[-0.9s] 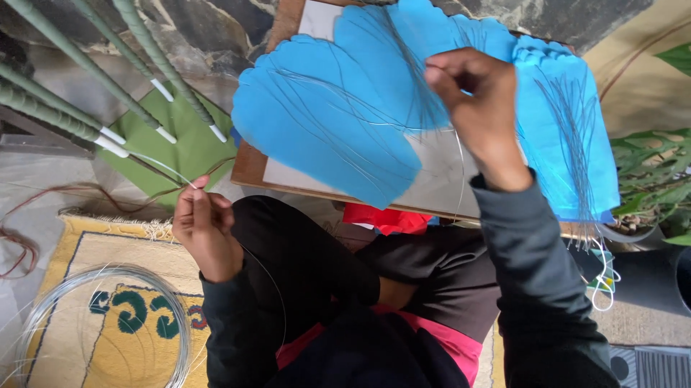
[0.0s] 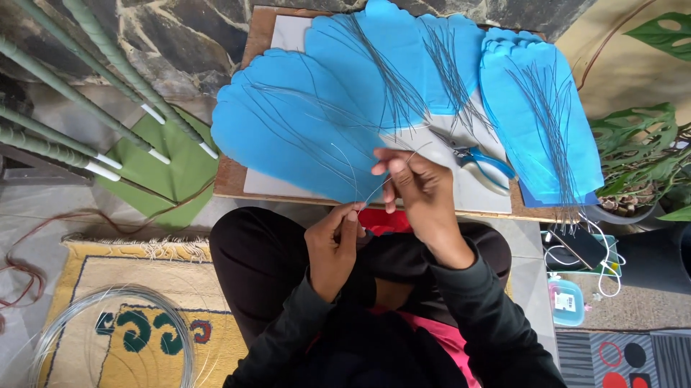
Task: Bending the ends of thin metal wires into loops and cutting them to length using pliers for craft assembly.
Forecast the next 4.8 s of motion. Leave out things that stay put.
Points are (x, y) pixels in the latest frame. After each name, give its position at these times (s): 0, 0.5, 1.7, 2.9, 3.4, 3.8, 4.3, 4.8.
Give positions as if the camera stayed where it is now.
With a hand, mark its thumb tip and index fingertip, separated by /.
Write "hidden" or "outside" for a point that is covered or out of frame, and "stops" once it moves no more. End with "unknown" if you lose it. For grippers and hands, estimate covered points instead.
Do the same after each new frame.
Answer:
long thin silver wire: (355, 199) (371, 194) (390, 190) (395, 189) (400, 191) (400, 185) (398, 180) (394, 196)
cut piece of thin silver wire: (387, 180) (395, 167) (401, 181) (403, 183) (405, 185) (408, 174) (422, 158) (439, 147)
left hand: (349, 213)/(363, 202) (364, 215)/(382, 209) (389, 191)/(393, 200) (396, 194)/(397, 198) (399, 195)/(403, 198) (390, 191)/(396, 193) (368, 209)/(380, 209) (366, 243)/(379, 228)
right hand: (393, 162)/(375, 155) (386, 176)/(369, 160) (392, 175)/(389, 158) (401, 169)/(393, 165) (406, 169)/(397, 172) (418, 147)/(411, 160) (464, 106)/(460, 115) (522, 56)/(517, 65)

